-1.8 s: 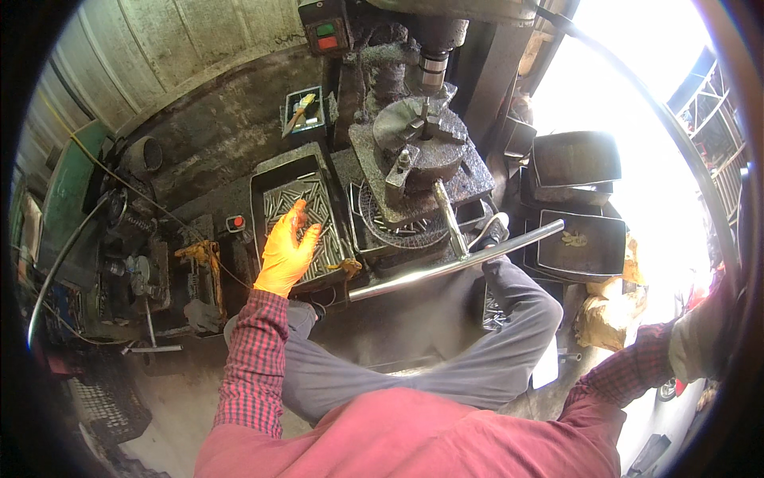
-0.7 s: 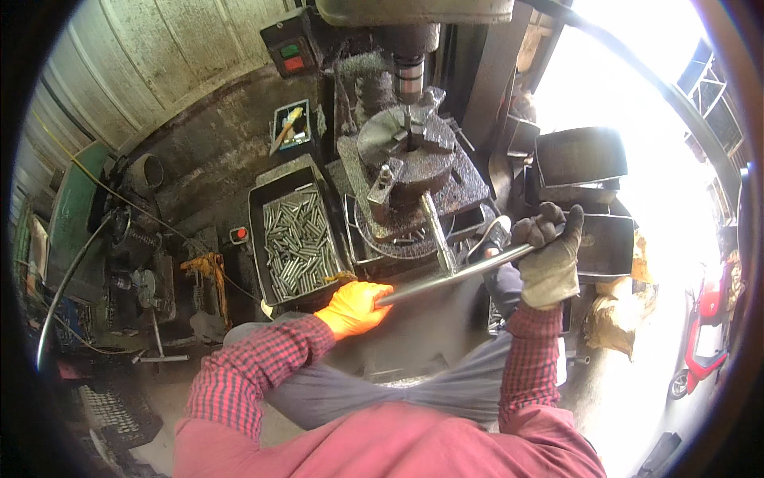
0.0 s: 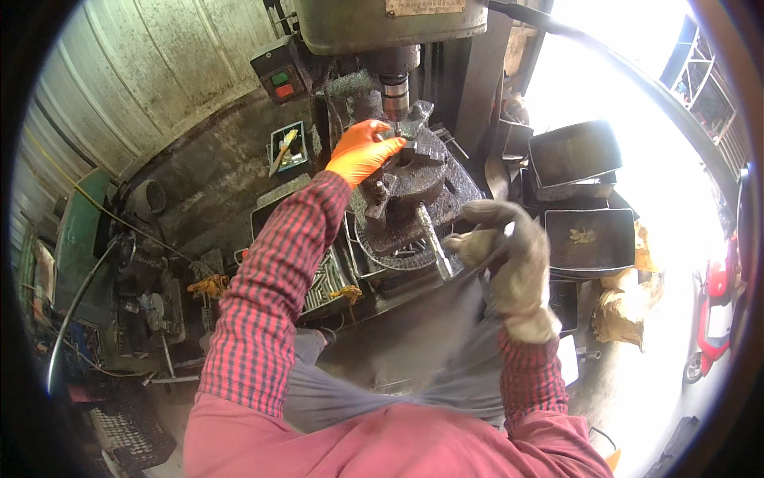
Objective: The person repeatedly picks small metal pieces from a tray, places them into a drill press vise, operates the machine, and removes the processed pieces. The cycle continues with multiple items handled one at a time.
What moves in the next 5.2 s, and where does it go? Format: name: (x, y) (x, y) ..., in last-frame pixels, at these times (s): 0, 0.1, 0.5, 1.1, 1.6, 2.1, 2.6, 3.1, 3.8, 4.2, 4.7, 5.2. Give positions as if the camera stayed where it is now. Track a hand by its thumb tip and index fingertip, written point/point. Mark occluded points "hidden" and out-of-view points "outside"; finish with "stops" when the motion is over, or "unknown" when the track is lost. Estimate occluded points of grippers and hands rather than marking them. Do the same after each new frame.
steel T-handle chuck wrench: (449, 280) (440, 265) (450, 283) (449, 282) (446, 284) (448, 280) (452, 272) (443, 283) (453, 283) (451, 281) (455, 285) (456, 285)
small steel pin: (396, 135) (397, 132) (397, 134) (360, 127) (337, 123) (392, 131) (391, 136) (397, 137) stops
left hand: (400, 143)/(388, 133) (405, 142)/(398, 141) (403, 143)/(397, 145) (355, 125)/(358, 122) (338, 130)/(343, 119) (384, 125)/(387, 125) (390, 135)/(391, 133) (399, 143)/(394, 139) (401, 143)/(394, 141) (384, 158)/(369, 130) (284, 170)/(274, 156) (269, 164)/(265, 161)
right hand: (501, 208)/(470, 203) (406, 318)/(396, 258) (469, 290)/(491, 234) (484, 314)/(485, 282) (472, 326)/(476, 292) (474, 332)/(475, 301) (476, 319)/(482, 285) (386, 302)/(371, 294) (474, 336)/(481, 237) (495, 229)/(526, 227) (511, 225)/(528, 241) (509, 221)/(528, 238)

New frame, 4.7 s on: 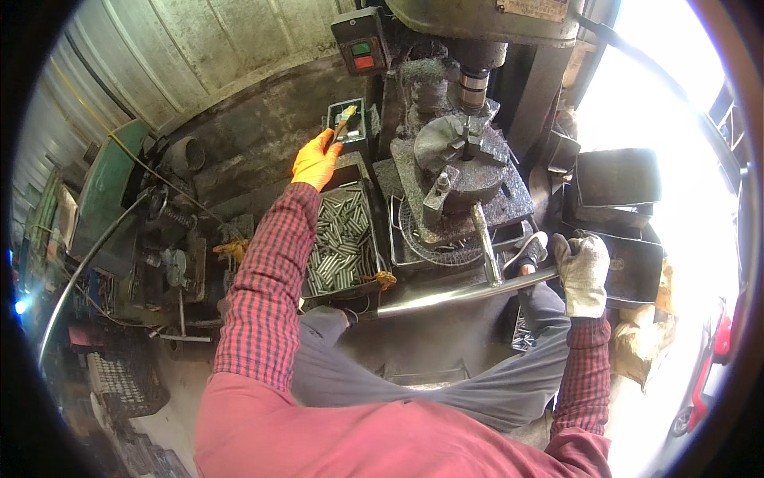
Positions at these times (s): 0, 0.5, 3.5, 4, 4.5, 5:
long curved drill press feed lever: (690, 105) (690, 105) hidden hidden (675, 178) (670, 183)
left hand: (337, 145)/(328, 129) (323, 136)/(319, 133) (341, 229)/(325, 204) (341, 232)/(325, 208) stops

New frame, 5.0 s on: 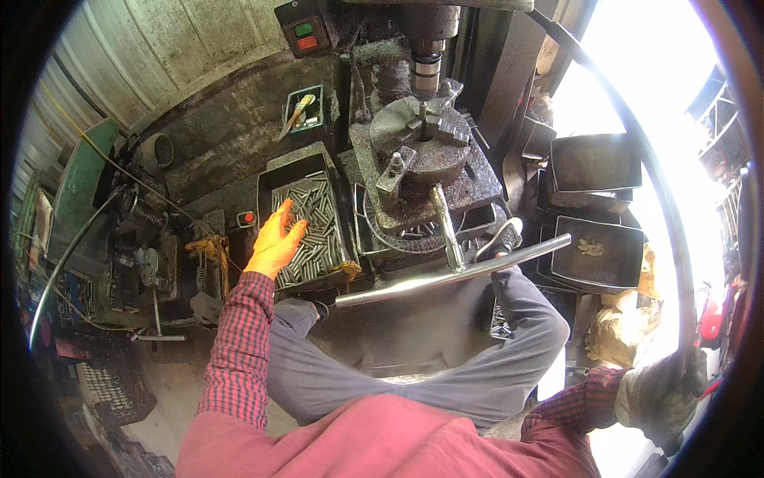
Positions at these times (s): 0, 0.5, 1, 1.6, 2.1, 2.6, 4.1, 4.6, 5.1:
long curved drill press feed lever: (648, 155) (640, 159) (632, 162) (647, 162) (655, 161) (666, 161) hidden hidden (693, 97)
right hand: (694, 381)/(685, 405) (673, 420)/(676, 399) (671, 411)/(662, 405) (693, 372)/(687, 373) (703, 347)/(695, 373) (718, 336)/(707, 365) unknown

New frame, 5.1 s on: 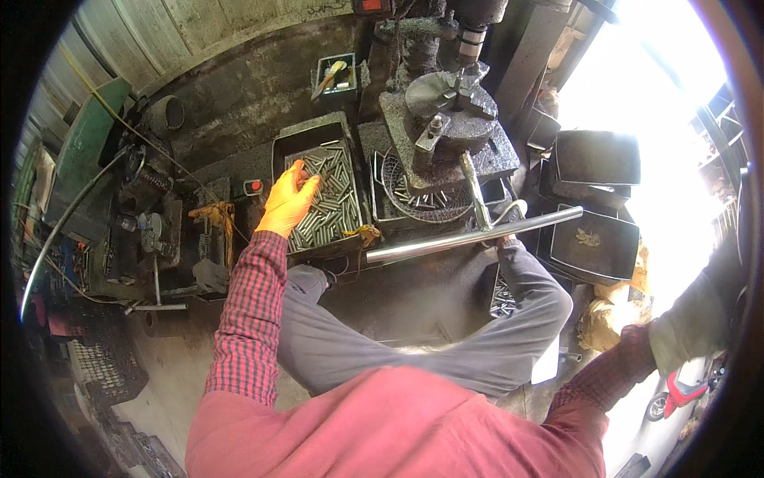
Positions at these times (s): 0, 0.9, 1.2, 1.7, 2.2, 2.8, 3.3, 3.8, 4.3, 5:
steel T-handle chuck wrench: (485, 234) (486, 234) (483, 236) (483, 234) (486, 227) (516, 221) (474, 232) (481, 230) (484, 234) (500, 222)
small steel pin: hidden hidden hidden hidden hidden (303, 158) (364, 108) (443, 81) (452, 80) (454, 82)
left hand: (315, 178)/(297, 161) (416, 259)/(412, 236) (415, 260)/(408, 262) (325, 224)/(317, 223) (325, 224)/(324, 219) (303, 170)/(306, 160) (349, 100)/(355, 95) (432, 77)/(435, 75) (449, 88)/(443, 88) (452, 94)/(445, 92)

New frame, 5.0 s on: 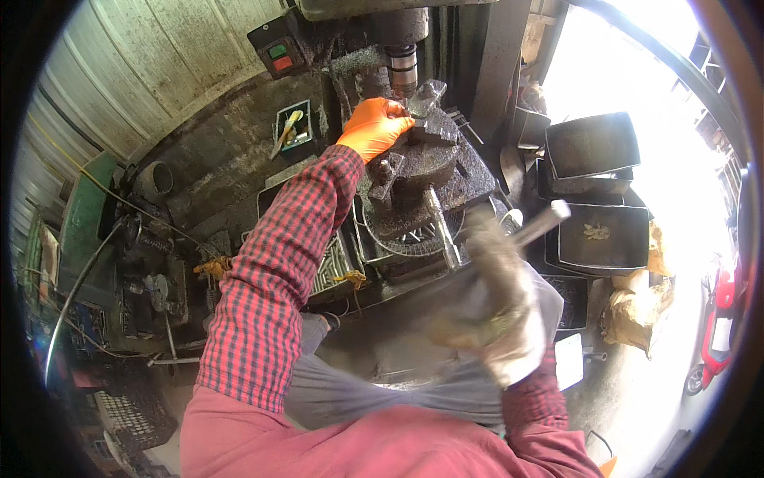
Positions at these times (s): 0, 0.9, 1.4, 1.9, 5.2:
left hand: (410, 124)/(404, 122) (391, 127)/(383, 106) (285, 154)/(267, 142) (275, 134)/(273, 133) (309, 238)/(297, 219)
right hand: (432, 310)/(455, 237) (511, 225)/(537, 216) (528, 213)/(544, 233) (527, 213)/(542, 231) unknown

